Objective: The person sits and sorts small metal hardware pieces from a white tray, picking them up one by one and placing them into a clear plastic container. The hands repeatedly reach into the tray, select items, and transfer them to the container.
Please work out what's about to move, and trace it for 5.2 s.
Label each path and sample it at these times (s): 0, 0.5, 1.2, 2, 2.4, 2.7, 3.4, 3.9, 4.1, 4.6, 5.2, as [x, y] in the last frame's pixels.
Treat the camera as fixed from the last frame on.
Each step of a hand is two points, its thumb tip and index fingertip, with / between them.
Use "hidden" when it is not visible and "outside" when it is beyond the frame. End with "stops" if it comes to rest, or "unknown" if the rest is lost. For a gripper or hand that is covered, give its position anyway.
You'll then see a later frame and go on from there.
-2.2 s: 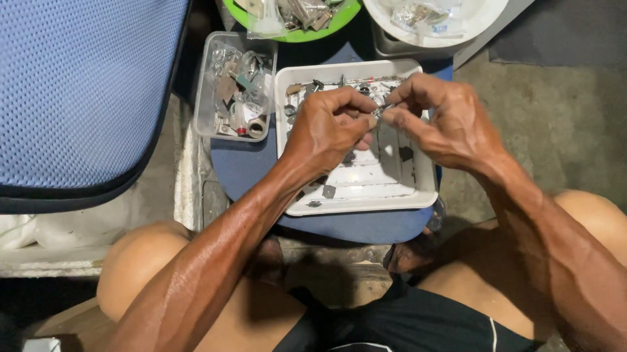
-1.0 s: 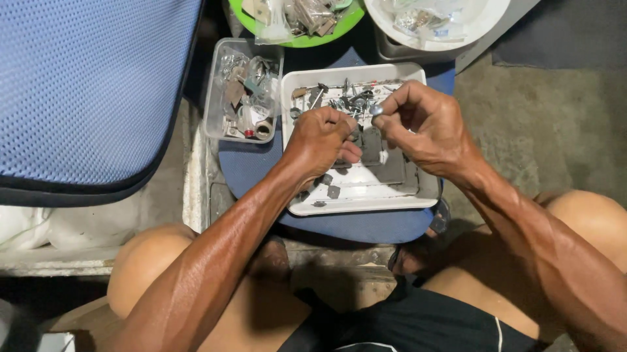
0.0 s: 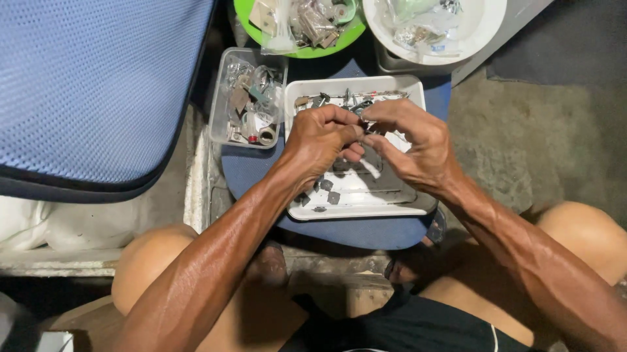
silver roofing nail: hidden [407, 94] [411, 100] [386, 129] [376, 129] [380, 135] hidden hidden hidden hidden hidden
silver roofing nail: hidden hidden hidden hidden hidden hidden hidden [379, 110] [379, 120] [333, 149] [347, 142]
left hand: [359, 132]/[359, 125] [342, 156]/[346, 151] [342, 148]/[349, 142] [354, 126]/[356, 119] [354, 130]/[354, 123] [375, 134]/[377, 127] [328, 164]/[322, 164] [325, 148]/[324, 145] [322, 138]/[323, 130] [299, 166]/[305, 170] [295, 180]/[296, 181]
right hand: [367, 134]/[362, 115] [410, 98]/[406, 79] [412, 110]/[413, 96] [389, 141]/[393, 118] [377, 136]/[381, 117] [375, 141]/[383, 123] [401, 127]/[396, 112] [382, 120]/[385, 108] [385, 124]/[385, 118] [347, 165]/[343, 165] [330, 175]/[321, 163]

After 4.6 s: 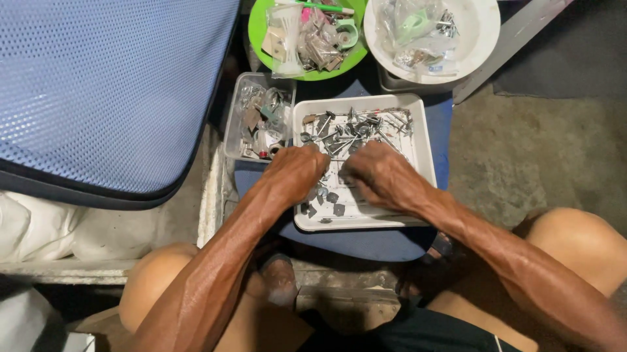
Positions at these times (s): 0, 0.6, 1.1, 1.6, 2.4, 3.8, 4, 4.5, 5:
silver roofing nail: [339, 161] [351, 155] [363, 149] [367, 157] [364, 152] hidden hidden hidden hidden
silver roofing nail: hidden hidden hidden hidden hidden hidden [370, 140] [385, 141] [382, 141]
left hand: [307, 178]/[313, 182] [303, 191]/[305, 192] [334, 211]/[335, 206] [341, 160]/[343, 154] [340, 147]/[341, 138] [340, 138]/[348, 125] [351, 143]/[361, 134] [364, 142]/[369, 136] [363, 146]/[366, 143]
right hand: [352, 177]/[349, 177] [337, 186]/[327, 175] [372, 153]/[367, 148] [370, 163]/[371, 149] [374, 160]/[372, 149] [384, 156]/[379, 138] [381, 141]/[380, 132] [394, 144]/[392, 132] [380, 146]/[379, 138]

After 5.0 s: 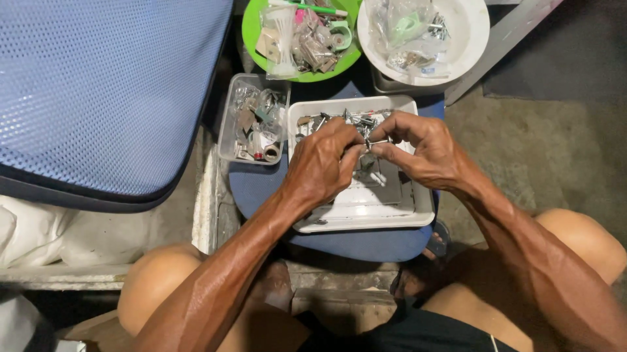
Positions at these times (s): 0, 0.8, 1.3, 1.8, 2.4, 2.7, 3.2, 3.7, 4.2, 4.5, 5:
silver roofing nail: hidden [392, 143] [378, 151] [368, 151] [361, 154] [363, 143] [347, 209] stops
left hand: [358, 147]/[360, 144] [335, 157]/[335, 149] [308, 175]/[309, 175] [345, 144]/[348, 142] [355, 153]/[356, 153] [352, 137]/[356, 135] [331, 145]/[333, 146] [331, 154]/[331, 156] [349, 129]/[343, 140] [342, 138]/[340, 140] [328, 133]/[329, 134]
right hand: [374, 148]/[373, 140] [403, 141]/[400, 138] [397, 152]/[394, 149] [379, 152]/[376, 149] [367, 157]/[364, 158] [368, 152]/[364, 121] [371, 160]/[373, 161] [356, 147]/[357, 145] [364, 130]/[359, 136] [358, 146]/[353, 136] [370, 142]/[361, 139]

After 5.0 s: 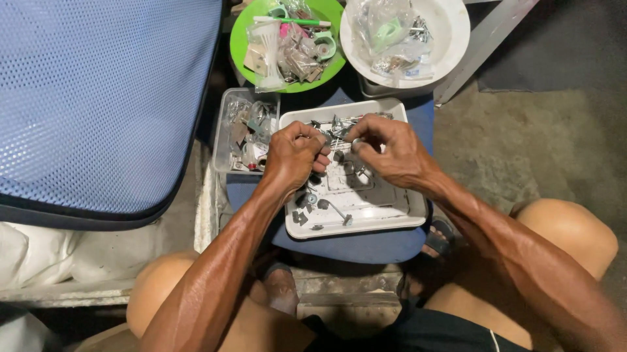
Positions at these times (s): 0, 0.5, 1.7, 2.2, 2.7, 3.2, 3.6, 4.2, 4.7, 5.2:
black square rubber washer: [326, 140] [334, 143] [344, 130] [347, 140] hidden hidden hidden hidden hidden hidden
left hand: [319, 140]/[320, 140] [331, 140]/[332, 137] [336, 132]/[344, 128] [341, 140]/[352, 137] [313, 179]/[311, 183] [313, 156]/[313, 159] [324, 139]/[326, 136] [332, 135]/[338, 130] [318, 137]/[324, 135] [316, 146]/[321, 148]
right hand: [360, 146]/[351, 144] [361, 150]/[352, 144] [354, 134]/[346, 126] [356, 143]/[355, 132] [376, 158]/[367, 151] [349, 142]/[346, 141] [348, 147]/[352, 147] [349, 148]/[345, 132] [377, 163]/[377, 149] [375, 156]/[376, 144]

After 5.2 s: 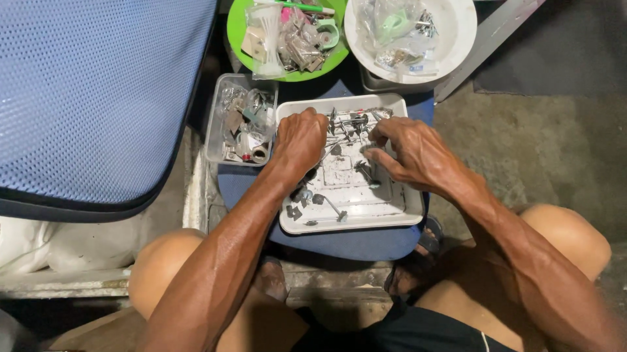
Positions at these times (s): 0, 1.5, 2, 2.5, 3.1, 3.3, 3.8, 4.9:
silver roofing nail: [368, 147] [360, 129] [345, 146] [344, 152] hidden hidden hidden hidden
left hand: [311, 139]/[316, 140] [315, 152]/[314, 154] [319, 139]/[323, 136] [331, 144]/[335, 146] [315, 159]/[320, 156] [310, 168]/[310, 163] [321, 137]/[322, 130] [318, 126]/[328, 121]
right hand: [373, 152]/[374, 139] [368, 140]/[369, 131] [357, 153]/[353, 150] [350, 156]/[347, 151] [377, 149]/[379, 126] [342, 173]/[342, 160] [350, 149]/[342, 141] [379, 147]/[382, 143]

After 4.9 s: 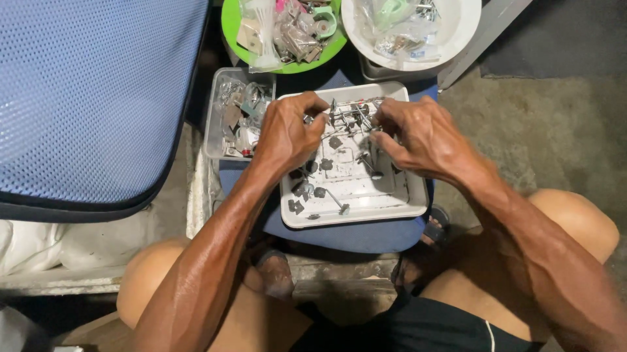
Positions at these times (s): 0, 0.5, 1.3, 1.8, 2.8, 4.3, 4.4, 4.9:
silver roofing nail: hidden hidden hidden hidden [378, 127] [371, 118] [373, 125] [388, 143]
left hand: [319, 117]/[329, 112] [322, 161]/[322, 160] [310, 146]/[310, 138] [325, 156]/[326, 150] [338, 144]/[334, 152] [357, 119]/[355, 120] [370, 128]/[365, 118] [346, 143]/[341, 138]
right hand: [382, 136]/[385, 133] [369, 147]/[352, 114] [407, 135]/[400, 128] [402, 145]/[397, 116] [388, 128]/[383, 127] [365, 123]/[368, 106] [364, 126]/[370, 110] [402, 149]/[411, 139]

